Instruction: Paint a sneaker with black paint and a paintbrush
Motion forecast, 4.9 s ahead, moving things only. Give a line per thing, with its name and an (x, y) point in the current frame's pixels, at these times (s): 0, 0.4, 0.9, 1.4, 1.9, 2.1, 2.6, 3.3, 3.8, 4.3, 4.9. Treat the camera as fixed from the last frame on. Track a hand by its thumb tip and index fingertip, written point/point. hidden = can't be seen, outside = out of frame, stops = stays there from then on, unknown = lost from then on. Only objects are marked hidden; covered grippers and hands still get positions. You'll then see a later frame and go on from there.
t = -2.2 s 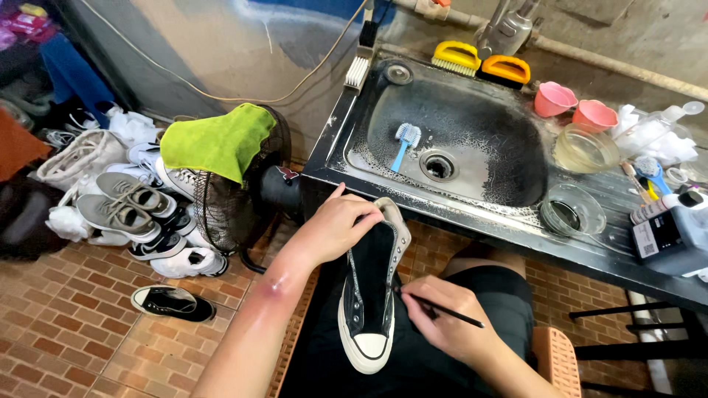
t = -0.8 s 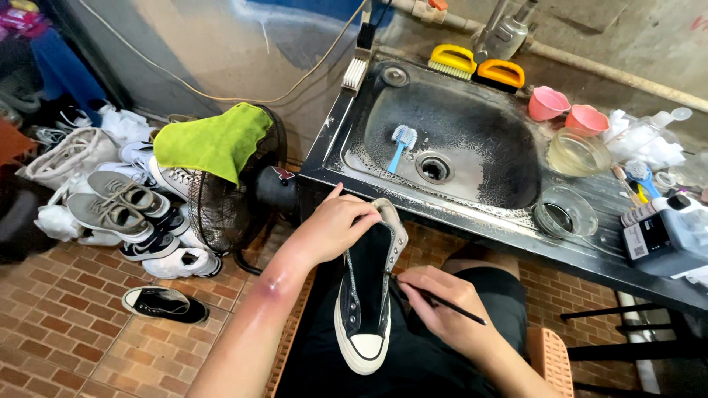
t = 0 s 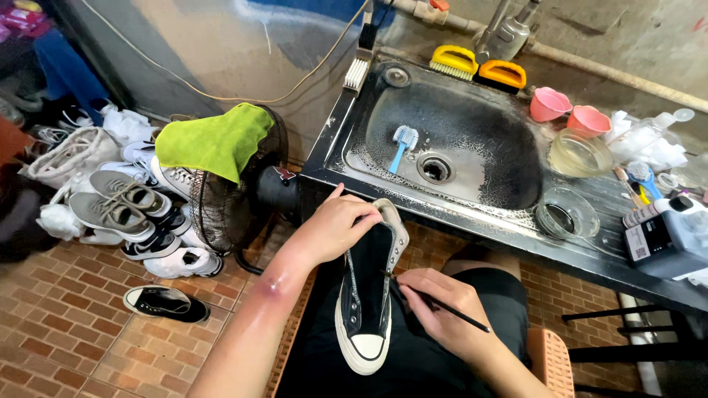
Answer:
thin black paintbrush: (440, 303) (431, 311) (422, 307) (433, 301) (427, 308) (439, 304) (493, 285) (453, 281) (514, 285) (373, 342) (381, 322)
left hand: (380, 218)/(378, 227) (379, 217)/(379, 227) (381, 217)/(379, 228) (380, 217)/(378, 228) (381, 217)/(379, 228) (380, 217)/(380, 228) (382, 217)/(380, 227) (381, 218)/(380, 227) (370, 188)/(385, 185) (368, 186)/(395, 208) (306, 244)/(340, 203)
right hand: (403, 289)/(397, 283) (394, 318)/(389, 319) (389, 308)/(390, 313) (394, 291)/(390, 287) (389, 304)/(386, 303) (398, 290)/(393, 286) (446, 263)/(440, 258) (413, 266)/(408, 259) (502, 275)/(477, 281) (365, 374)/(402, 347) (388, 355)/(398, 297)

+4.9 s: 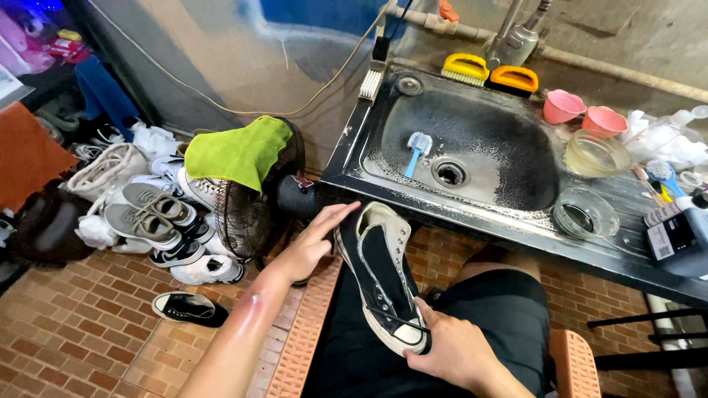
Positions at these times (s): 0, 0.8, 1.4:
black high-top sneaker: (382, 280) (409, 273) (400, 265)
thin black paintbrush: (400, 321) (511, 360) (542, 322)
left hand: (327, 245)/(358, 206) (340, 259)/(363, 240) (370, 271)/(373, 247)
right hand: (408, 353)/(416, 296) (479, 368)/(470, 297) (520, 307)/(496, 295)

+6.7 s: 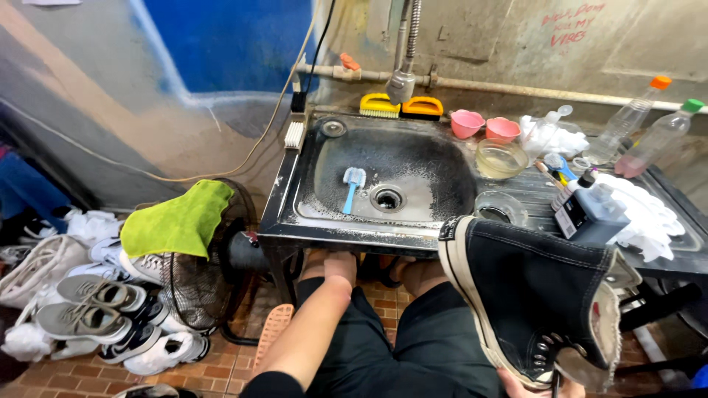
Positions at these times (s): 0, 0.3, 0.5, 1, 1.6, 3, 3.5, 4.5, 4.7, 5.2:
black high-top sneaker: (533, 301) (473, 294) (377, 294) (372, 317) (366, 314) (377, 308) (414, 298) (464, 298) (459, 297) (456, 315)
thin black paintbrush: (555, 381) (521, 378) (454, 336) (601, 225) (547, 190) (550, 194) (588, 231) (624, 313) (610, 312) (587, 309)
left hand: (349, 271)/(347, 260) (382, 290)/(391, 280) (343, 311)/(365, 288) (335, 300)/(367, 294) (325, 292)/(340, 275) (342, 287)/(319, 245) (380, 278)/(365, 242) (424, 311)/(419, 249) (426, 304)/(419, 250) (420, 303)/(409, 254)
right hand: (509, 361)/(526, 357) (471, 372)/(510, 337) (409, 372)/(440, 307) (565, 209)/(546, 210) (516, 204)/(514, 203) (523, 199)/(519, 199) (547, 214)/(537, 211) (563, 297)/(550, 292) (534, 292)/(524, 288) (515, 297)/(503, 288)

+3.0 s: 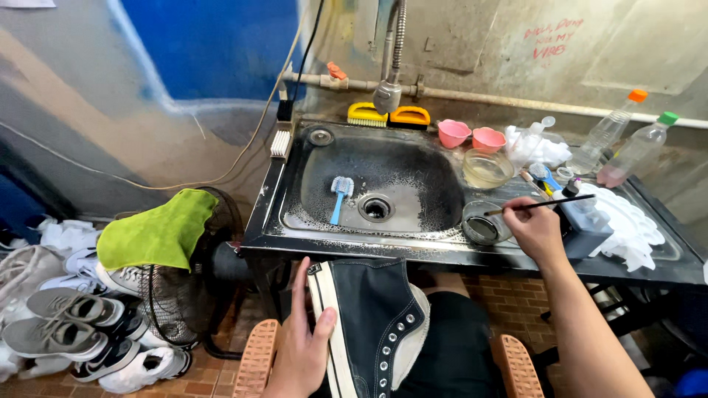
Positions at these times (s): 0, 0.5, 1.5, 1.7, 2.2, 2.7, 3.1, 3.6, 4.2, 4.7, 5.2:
black high-top sneaker: (365, 326) (403, 315) (453, 314) (449, 313) (446, 332) (448, 353) stops
thin black paintbrush: (537, 205) (575, 242) (614, 330) (600, 329) (577, 326) (549, 327) (554, 340) (557, 343) (558, 333) (559, 347) (560, 349)
left hand: (329, 305)/(305, 261) (368, 295)/(353, 256) (414, 329)/(407, 264) (415, 321)/(407, 265) (409, 321)/(397, 269) (411, 330)/(399, 276) stops
right hand: (510, 210)/(506, 209) (534, 226)/(524, 223) (553, 314)/(540, 309) (523, 309)/(513, 304) (504, 314)/(493, 305) (496, 315)/(489, 310) (488, 329)/(483, 324) (488, 332)/(484, 327) (490, 320)/(482, 315) (490, 335)/(485, 333) (486, 333)/(482, 333)

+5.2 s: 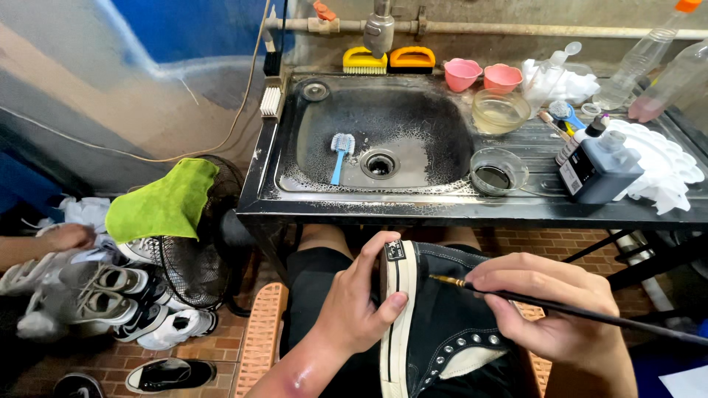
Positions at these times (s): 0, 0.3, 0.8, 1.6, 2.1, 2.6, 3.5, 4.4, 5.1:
black high-top sneaker: (442, 315) (443, 315) (443, 315) (442, 314) (438, 314) (437, 314) (438, 314) (408, 292) (413, 292)
thin black paintbrush: (564, 307) (566, 318) (567, 320) (568, 325) (566, 337) (567, 339) (568, 327) (550, 151) (543, 150)
left hand: (404, 292)/(394, 236) (403, 291)/(394, 237) (404, 291)/(394, 236) (403, 289)/(393, 236) (402, 288)/(392, 236) (402, 287)/(391, 235) (402, 287)/(391, 235) (364, 251)/(361, 230) (370, 257)/(365, 232)
right hand: (482, 292)/(477, 292) (478, 303)/(473, 302) (480, 301)/(475, 301) (480, 307)/(472, 304) (471, 319)/(464, 315) (471, 321)/(463, 316) (476, 310)/(467, 303) (519, 160)/(516, 162) (516, 164)/(512, 164)

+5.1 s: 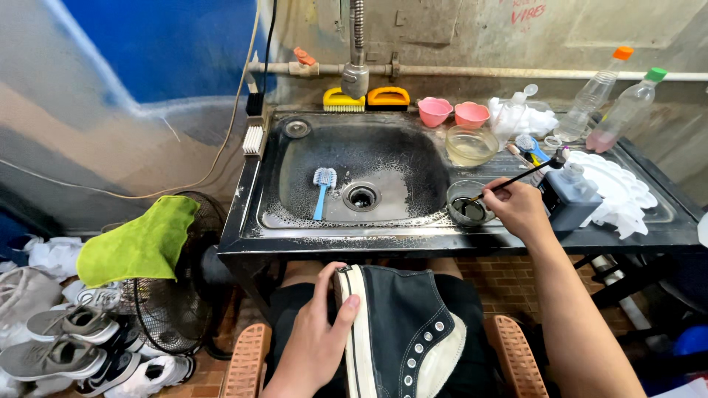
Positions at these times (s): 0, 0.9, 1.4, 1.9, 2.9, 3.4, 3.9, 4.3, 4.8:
black high-top sneaker: (396, 329) (393, 343) (393, 342) (393, 343) (394, 345) (404, 347) (415, 351) (416, 354) (411, 350)
thin black paintbrush: (511, 181) (496, 333) (487, 324) (485, 345) (489, 329) (507, 327) (513, 314) (514, 319) (557, 219)
left hand: (352, 295)/(347, 268) (349, 306)/(345, 275) (351, 308)/(345, 274) (352, 307)/(346, 276) (353, 311)/(347, 275) (362, 324)/(352, 278) (368, 341)/(356, 283) (372, 345)/(356, 285) (364, 338)/(351, 282)
right hand: (488, 195)/(485, 195) (428, 336)/(425, 331) (419, 326)/(412, 321) (416, 350)/(412, 346) (421, 328)/(415, 319) (438, 321)/(430, 313) (455, 311)/(447, 301) (458, 317)/(452, 307) (535, 209)/(528, 204)

